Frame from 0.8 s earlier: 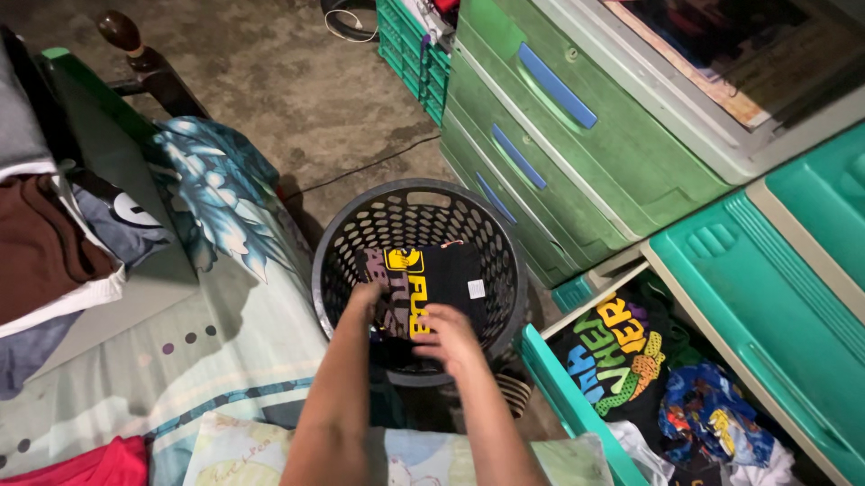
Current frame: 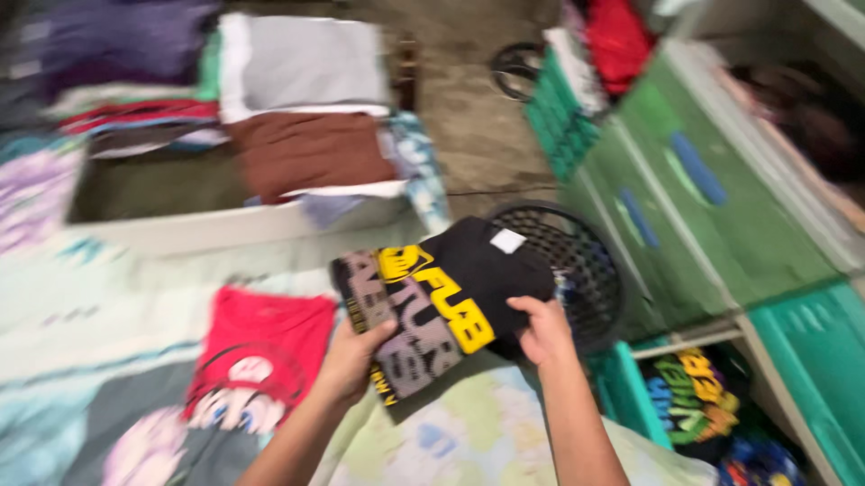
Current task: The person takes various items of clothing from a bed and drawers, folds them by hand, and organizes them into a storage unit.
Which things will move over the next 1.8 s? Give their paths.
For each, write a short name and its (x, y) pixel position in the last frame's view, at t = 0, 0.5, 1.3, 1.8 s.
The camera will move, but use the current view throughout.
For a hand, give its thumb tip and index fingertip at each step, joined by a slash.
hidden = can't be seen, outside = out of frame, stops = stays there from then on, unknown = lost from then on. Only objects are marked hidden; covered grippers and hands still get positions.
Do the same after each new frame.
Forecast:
black T-shirt with yellow and gray lettering: (439, 305) (145, 421) (43, 421) hidden
left hand: (393, 324)/(394, 301) (126, 469)/(105, 439) (410, 331)/(377, 292) (676, 397)/(644, 345)
right hand: (514, 302)/(513, 277) (233, 335)/(214, 290) (443, 341)/(446, 309) (689, 436)/(689, 419)

